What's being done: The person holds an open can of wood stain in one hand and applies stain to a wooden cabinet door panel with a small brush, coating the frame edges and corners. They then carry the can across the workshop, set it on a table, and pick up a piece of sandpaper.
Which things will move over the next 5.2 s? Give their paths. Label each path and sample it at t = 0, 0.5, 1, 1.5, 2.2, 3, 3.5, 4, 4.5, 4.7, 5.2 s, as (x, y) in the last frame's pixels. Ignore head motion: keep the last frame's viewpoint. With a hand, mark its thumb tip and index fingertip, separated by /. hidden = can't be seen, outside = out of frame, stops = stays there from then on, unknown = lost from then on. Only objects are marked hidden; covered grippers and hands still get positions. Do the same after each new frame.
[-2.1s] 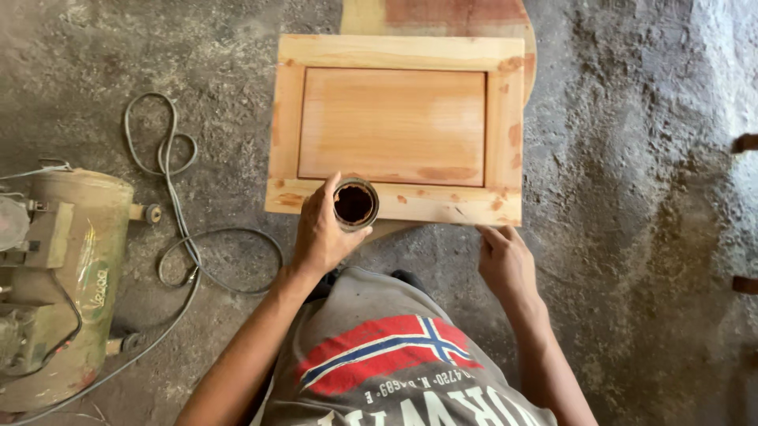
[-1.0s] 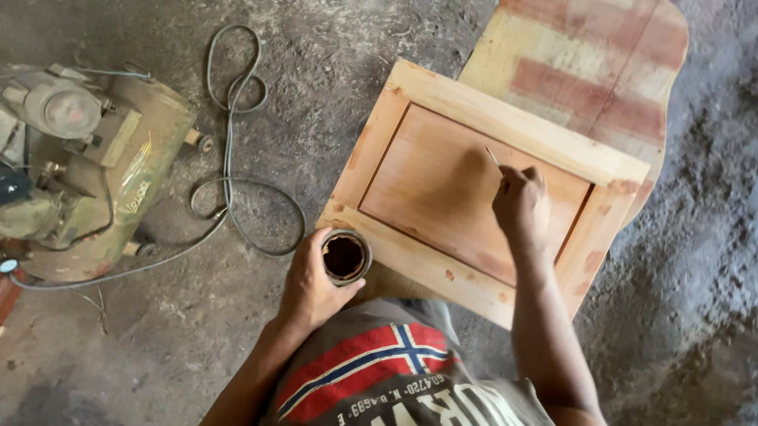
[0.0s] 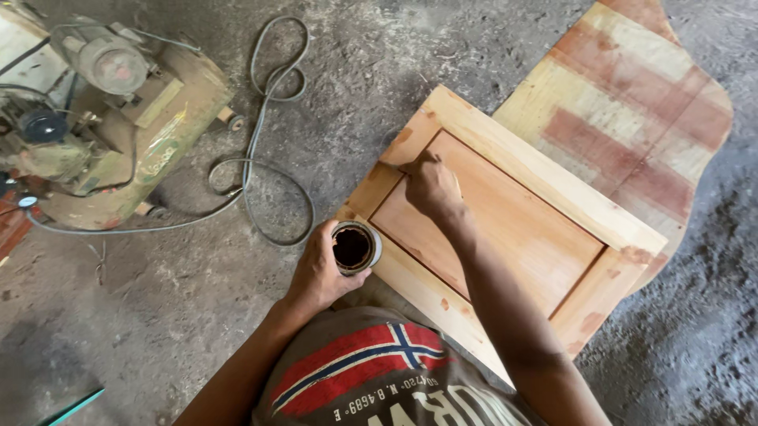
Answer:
small can of brown wood stain: (354, 247) (355, 247) (357, 247) (356, 246) (378, 276) (328, 288) (303, 297) (173, 377) outside outside outside
small knife with dark handle: (397, 167) (488, 141) (449, 99) (445, 128) (418, 288) (442, 222) (361, 306) (262, 302) (108, 400) (71, 422) outside
left hand: (366, 271)/(336, 219) (366, 272)/(338, 220) (368, 271)/(339, 220) (369, 271)/(341, 222) (381, 290)/(370, 248) (353, 304)/(303, 266) (319, 309)/(279, 278) (200, 389)/(149, 368) outside outside outside
right hand: (413, 174)/(404, 168) (486, 150)/(481, 139) (447, 108)/(448, 94) (448, 133)/(436, 125) (435, 303)/(421, 288) (444, 233)/(434, 222) (387, 314)/(364, 305) (281, 308)/(269, 298) (120, 400)/(110, 390) (79, 418)/(70, 412) outside

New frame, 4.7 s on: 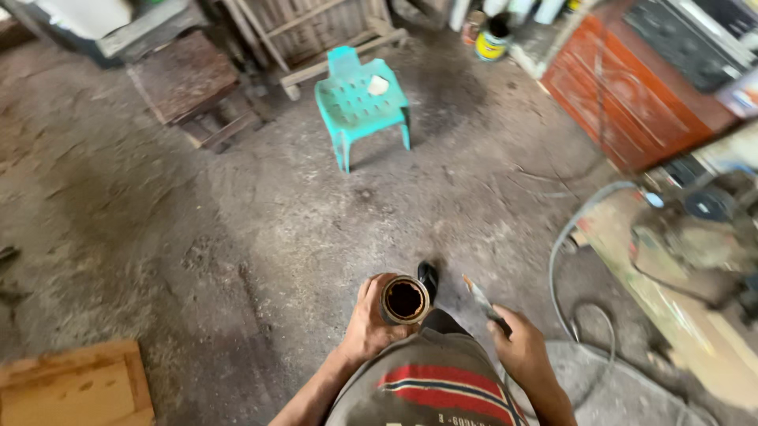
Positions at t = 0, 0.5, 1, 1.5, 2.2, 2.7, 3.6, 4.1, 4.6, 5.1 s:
small can of brown wood stain: (404, 299) (339, 187) (201, 154) (110, 189) (103, 328) outside outside outside outside outside
small knife with dark handle: (486, 305) (425, 163) (283, 138) (171, 173) (123, 321) outside outside outside outside outside
left hand: (414, 326)/(394, 274) (358, 204)/(311, 167) (224, 163)/(174, 152) (138, 181)/(78, 203) (119, 299)/(89, 372) outside outside outside outside outside
right hand: (492, 324)/(495, 306) (443, 171)/(435, 158) (300, 147)/(296, 143) (185, 166)/(188, 171) (109, 311)/(127, 315) outside outside outside outside outside

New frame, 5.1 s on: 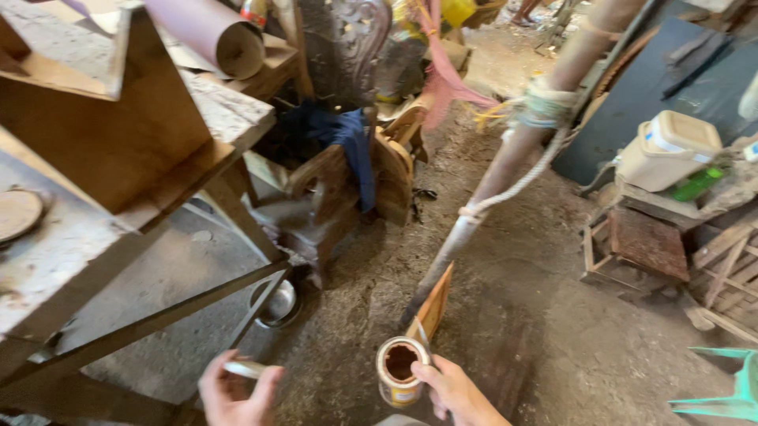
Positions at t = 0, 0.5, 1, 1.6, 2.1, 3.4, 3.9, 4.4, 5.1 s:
small can of brown wood stain: (402, 369) (506, 373) outside (738, 348) (686, 294) (615, 267) (641, 267) hidden hidden
small knife with dark handle: (424, 341) (555, 354) (682, 424) (735, 378) (734, 318) (675, 271) (675, 271) hidden hidden
round metal can lid: (244, 369) (555, 384) outside outside (733, 271) (667, 261) (691, 255) hidden hidden
cream piece of sandpaper: hidden outside outside outside outside outside (743, 348) (696, 346) (587, 342)
left hand: (276, 369)/(230, 352) (557, 413)/(523, 363) outside/(708, 414) (755, 357)/outside (716, 290)/(715, 264) (650, 270)/(655, 253) (672, 274)/(675, 244) (666, 259)/(660, 258) (613, 350)/(612, 352)
right hand: (416, 365)/(410, 368) (574, 389)/(533, 370) outside (733, 383)/(709, 383) (737, 320)/(731, 316) outside (745, 350)/(745, 354) (627, 249)/(620, 243) (567, 331)/(563, 338)

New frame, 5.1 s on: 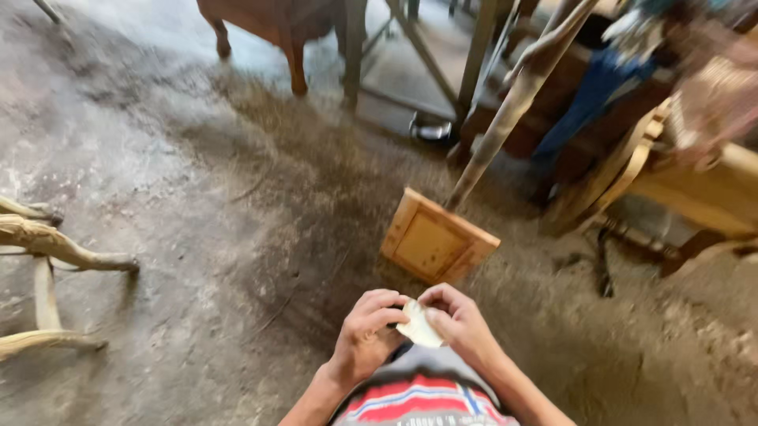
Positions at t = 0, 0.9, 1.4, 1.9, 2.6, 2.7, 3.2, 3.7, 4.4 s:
knotty cabinet door with yellowish panel: (435, 241) (435, 241) (435, 241) (435, 241) (435, 241) (435, 241) (427, 230) (363, 230) (223, 198)
cream piece of sandpaper: (419, 324) (369, 71) outside outside hidden hidden hidden hidden hidden
left hand: (409, 343)/(404, 322) (355, 72)/(354, 65) outside (403, 28)/(404, 19) (331, 146)/(336, 137) (320, 149)/(321, 139) (282, 222)/(276, 206) (201, 296)/(183, 288) (71, 314)/(80, 313)
right hand: (432, 316)/(424, 309) (417, 135)/(414, 139) (436, 153)/(437, 155) (431, 176)/(433, 179) (436, 230)/(454, 232) (438, 226)/(462, 224) (436, 232)/(444, 232) (376, 234)/(378, 235) (248, 193)/(254, 197)

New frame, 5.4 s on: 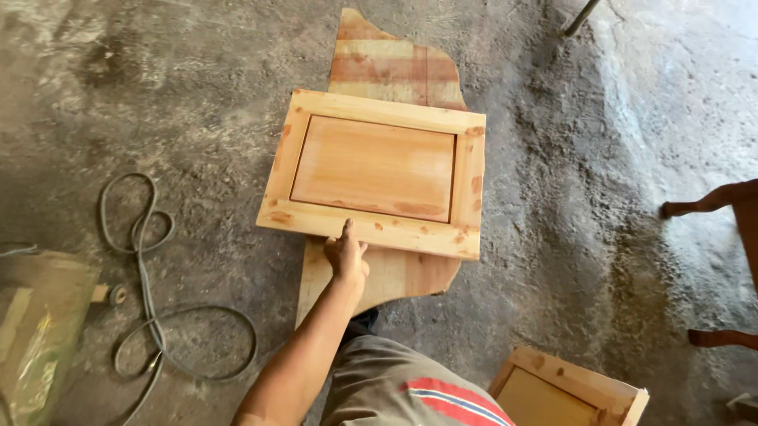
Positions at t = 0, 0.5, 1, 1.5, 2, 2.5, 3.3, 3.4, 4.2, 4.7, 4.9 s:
pale cabinet door with raised panel: (375, 169) (401, 72) (394, 75) (394, 75) (394, 75) (394, 75) hidden hidden hidden hidden hidden
knotty cabinet door with yellowish panel: hidden hidden hidden (418, 222) (374, 257) (376, 245) hidden hidden hidden hidden hidden
left hand: (349, 217)/(347, 226) (382, 107)/(382, 123) (459, 221)/(473, 228) (288, 238)/(294, 250) (263, 293)/(264, 312) (358, 218)/(346, 189) outside outside outside outside outside

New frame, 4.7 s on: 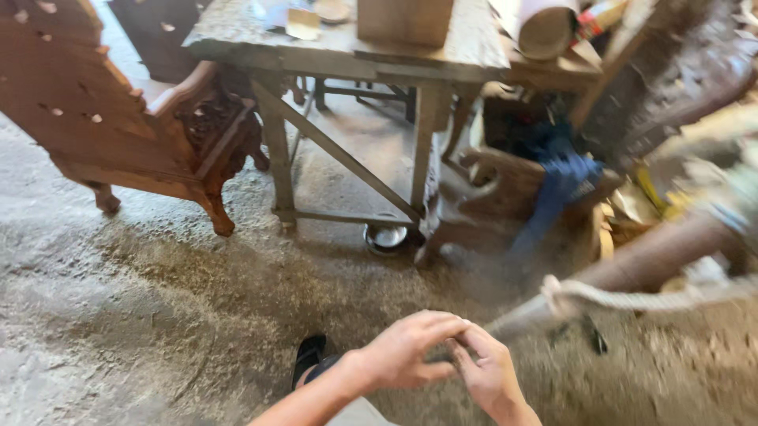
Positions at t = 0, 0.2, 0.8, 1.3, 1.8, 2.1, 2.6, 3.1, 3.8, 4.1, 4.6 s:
olive-stained flat metal scraper: hidden hidden (354, 20) (345, 19) (363, 8) (352, 4) (308, 10) (301, 8) (309, 19) (298, 11) (284, 97)
black flat metal scraper: hidden hidden hidden hidden (337, 11) (337, 11) (355, 16) outside outside (332, 21) (298, 114)
round tan putty disc: (332, 11) (332, 11) (332, 11) (332, 11) (332, 11) (332, 11) (334, 6) (336, 1) (312, 26) stops
left hand: (449, 370)/(463, 323) (362, 200)/(355, 157) (360, 32)/(349, 8) (310, 22)/(285, 2) (302, 12)/outside (310, 9)/outside (298, 9)/(299, 14) (293, 1)/(293, 14) (294, 3)/(299, 24) outside (268, 91)/(270, 105)
right hand: (452, 349)/(449, 335) (396, 285)/(393, 277) (395, 261)/(393, 258) (353, 68)/(351, 53) (363, 0)/(370, 3) outside (354, 26)/(371, 20) outside outside/(371, 16) (354, 20)/(355, 27) (314, 115)/(312, 109)

